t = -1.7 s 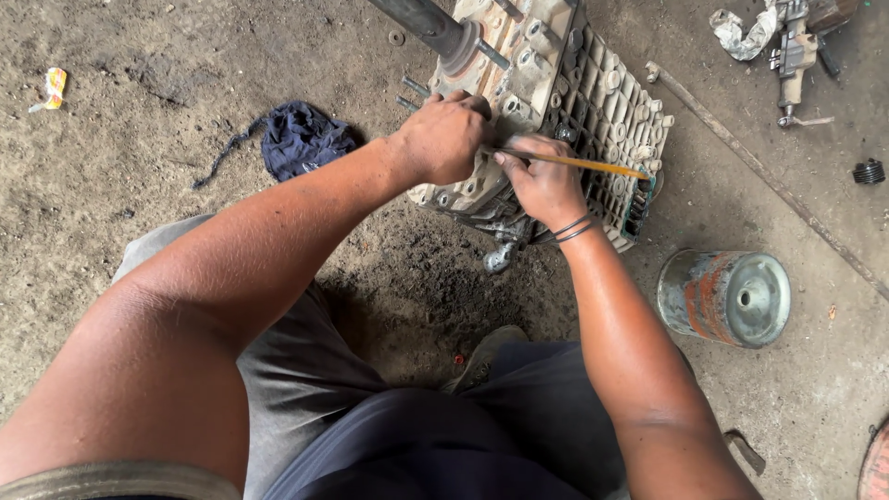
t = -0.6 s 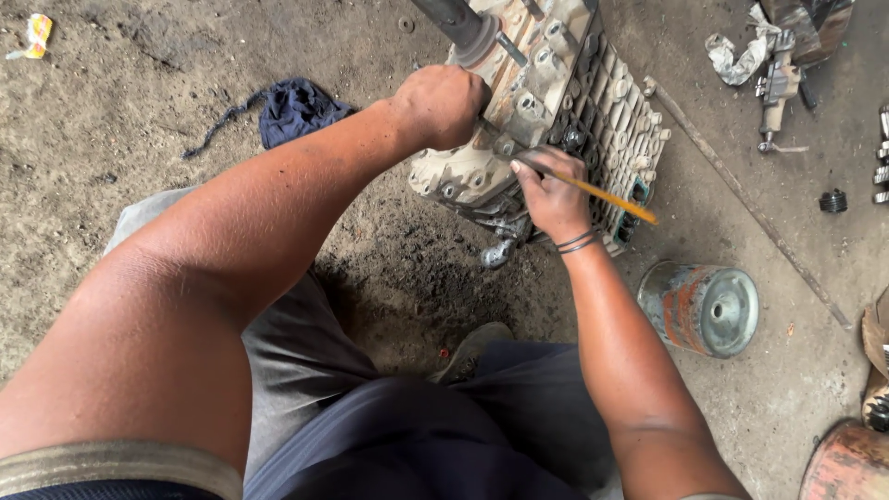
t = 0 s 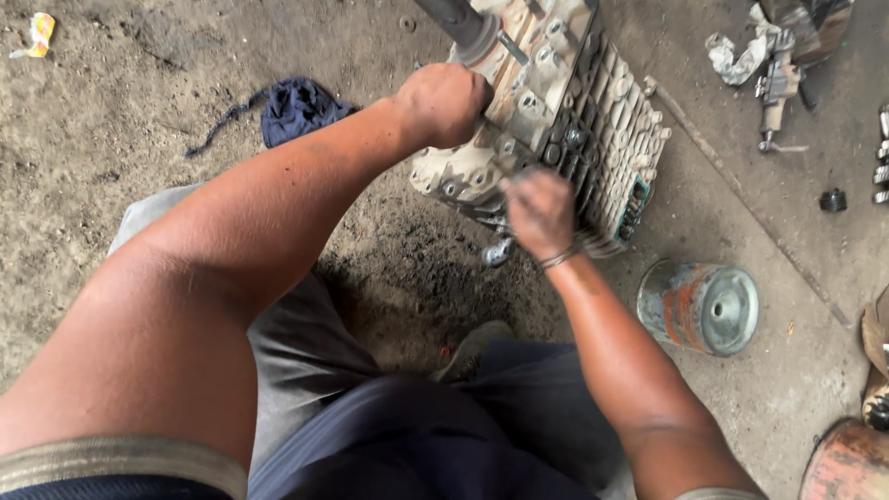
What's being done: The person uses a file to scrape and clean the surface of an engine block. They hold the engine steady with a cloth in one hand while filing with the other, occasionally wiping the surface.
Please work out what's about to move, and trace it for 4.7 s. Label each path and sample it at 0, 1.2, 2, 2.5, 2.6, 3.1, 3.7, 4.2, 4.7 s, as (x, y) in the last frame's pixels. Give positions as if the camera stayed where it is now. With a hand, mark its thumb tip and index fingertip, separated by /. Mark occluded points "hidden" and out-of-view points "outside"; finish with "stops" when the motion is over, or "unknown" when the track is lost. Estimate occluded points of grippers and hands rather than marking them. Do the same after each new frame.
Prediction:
yellow and grey saw blade (file): hidden hidden (549, 239) (561, 194) (559, 194) (571, 179) (577, 169) (576, 145) (577, 137)
left hand: (458, 116)/(462, 117) (470, 124)/(467, 123) (488, 148)/(475, 145) (494, 170)/(477, 169) (494, 171)/(476, 171) (498, 170)/(480, 170) (500, 165)/(489, 165) (504, 150)/(492, 155) (507, 154)/(491, 160)
right hand: (504, 184)/(505, 189) (511, 180)/(510, 187) (507, 180)/(509, 199) (504, 175)/(503, 173) (503, 178)/(501, 175) (514, 169)/(518, 163) (514, 170)/(514, 171) (521, 155)/(523, 150) (523, 156)/(521, 152)

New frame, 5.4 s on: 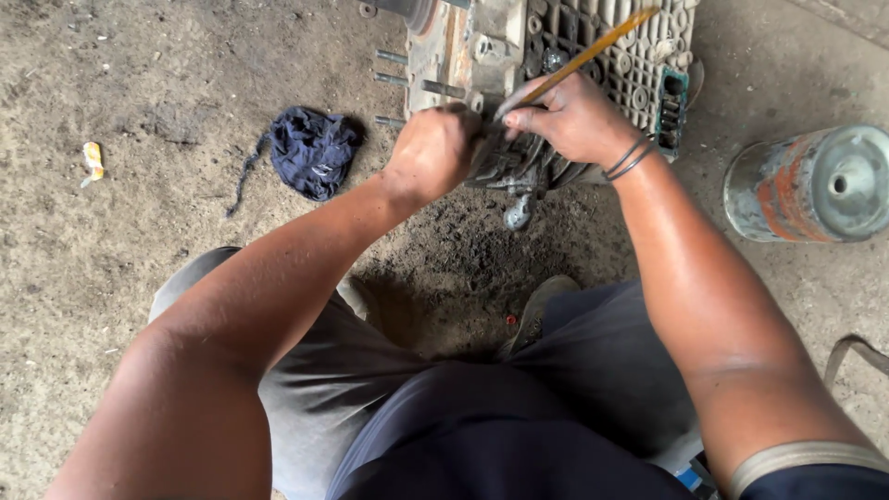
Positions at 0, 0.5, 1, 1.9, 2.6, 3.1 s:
yellow and grey saw blade (file): (569, 67) (550, 65) (558, 54) (533, 64) (524, 60) (545, 18)
left hand: (482, 134)/(473, 146) (475, 142)/(470, 148) (479, 132)/(474, 146) (489, 149)/(486, 138) (490, 153)/(489, 146) (434, 98)/(429, 89)
right hand: (510, 116)/(505, 115) (506, 114)/(506, 120) (505, 110)/(503, 117) (508, 82)/(506, 85) (482, 78)/(481, 77) (505, 33)/(510, 71)

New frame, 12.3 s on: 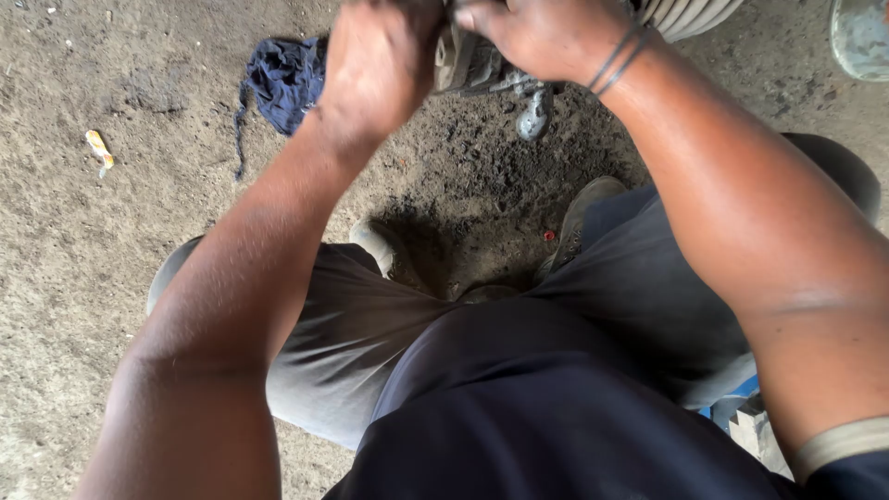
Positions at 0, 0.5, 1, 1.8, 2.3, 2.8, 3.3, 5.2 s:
left hand: (437, 29)/(438, 11) (432, 21)/(444, 10) (433, 19)/(442, 16) (411, 71)/(416, 57) (373, 36)/(398, 3) (400, 28)/(416, 31) unknown

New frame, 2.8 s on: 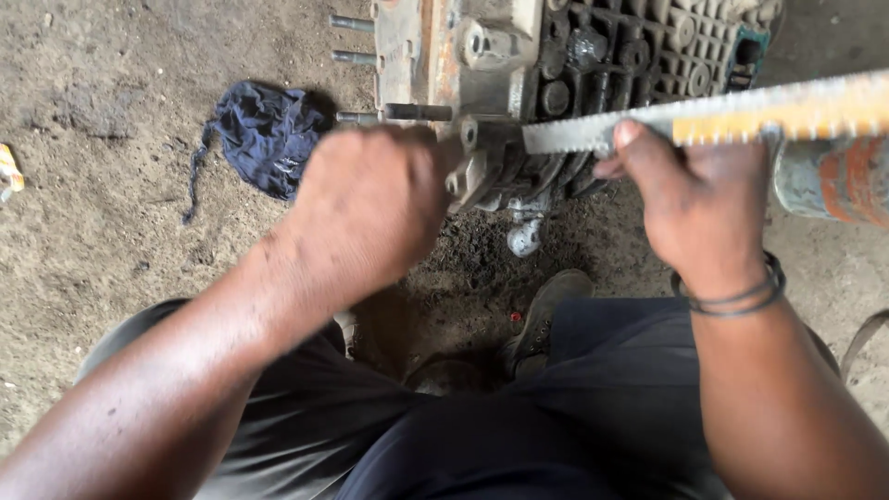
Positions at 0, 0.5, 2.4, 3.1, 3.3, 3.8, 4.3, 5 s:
yellow and grey saw blade (file): (702, 119) (648, 88) (622, 139) (570, 223) (557, 243) (529, 288) (475, 268) (455, 242)
right hand: (628, 125)/(617, 138) (582, 108)/(577, 110) (523, 158)/(526, 150) unknown

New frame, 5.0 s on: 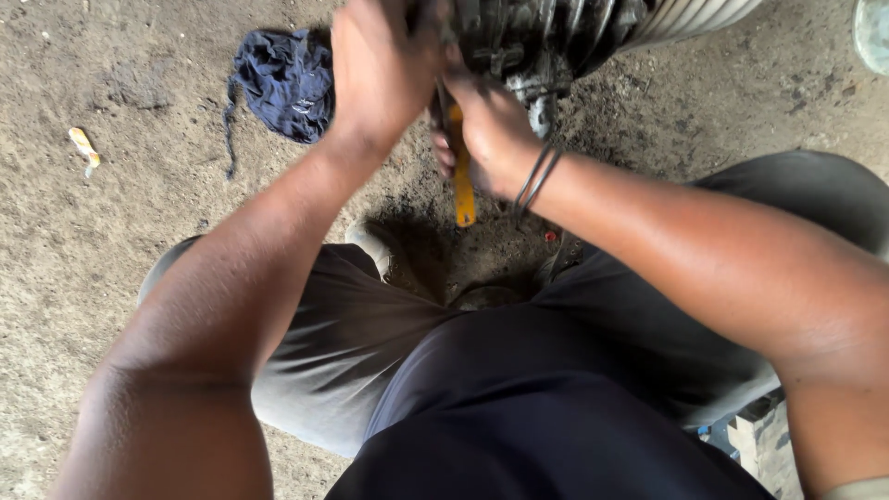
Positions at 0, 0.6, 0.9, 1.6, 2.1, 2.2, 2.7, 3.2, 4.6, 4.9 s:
yellow and grey saw blade (file): (454, 125) (451, 145) (454, 140) (452, 148) (453, 143) (451, 142) (453, 144) (453, 125) (458, 134) (463, 143)
left hand: (434, 7)/(430, 32) (433, 28)/(433, 52) (432, 28)/(434, 49) (430, 29)/(432, 55) (432, 26)/(435, 54) (432, 26)/(436, 52) (433, 24)/(438, 48) outside/(432, 33) (429, 9)/(433, 42) (433, 9)/(434, 49)
right hand: (445, 75)/(444, 124) (444, 93)/(445, 139) (446, 95)/(445, 138) (443, 96)/(443, 142) (442, 88)/(447, 140) (444, 86)/(446, 140) (441, 92)/(445, 138) (444, 77)/(443, 123) (445, 89)/(448, 126) (446, 92)/(450, 127)

